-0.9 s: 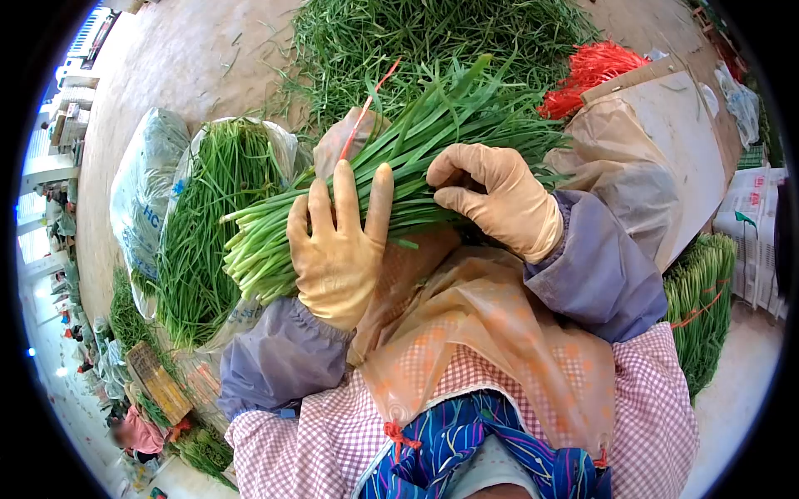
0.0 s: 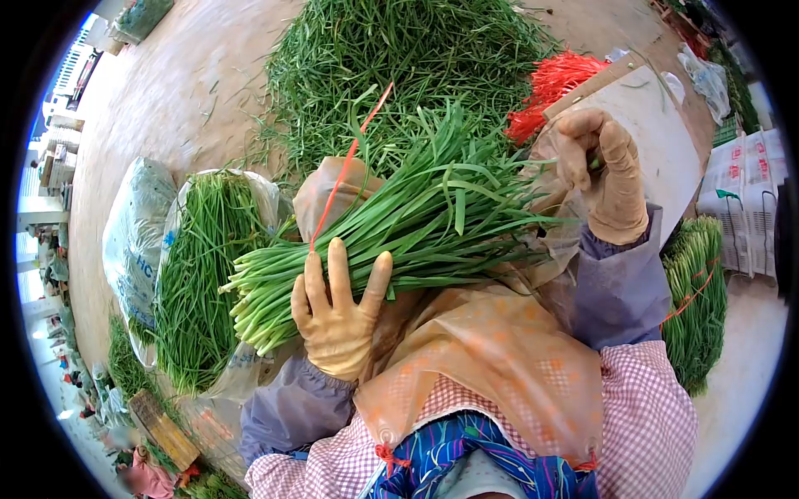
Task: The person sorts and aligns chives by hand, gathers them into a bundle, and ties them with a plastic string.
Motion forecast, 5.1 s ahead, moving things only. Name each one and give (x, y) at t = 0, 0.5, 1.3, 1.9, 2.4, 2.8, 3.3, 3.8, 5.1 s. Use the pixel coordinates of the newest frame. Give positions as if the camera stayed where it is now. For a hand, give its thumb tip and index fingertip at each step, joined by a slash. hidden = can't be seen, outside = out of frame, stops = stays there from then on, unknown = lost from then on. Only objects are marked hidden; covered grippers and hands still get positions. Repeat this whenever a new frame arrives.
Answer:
chive bundle tied with red string: (378, 233) (376, 236) (374, 240) (376, 239) (371, 240) (369, 239) (368, 245) (367, 249) (329, 279)
right hand: (611, 122)/(565, 135) (496, 193)/(487, 219) (437, 222)/(443, 216) (440, 126)/(448, 130) (428, 98)/(438, 94) (441, 74)/(445, 76) (407, 118)/(412, 121) (418, 150)/(423, 152) (342, 270)/(308, 217)

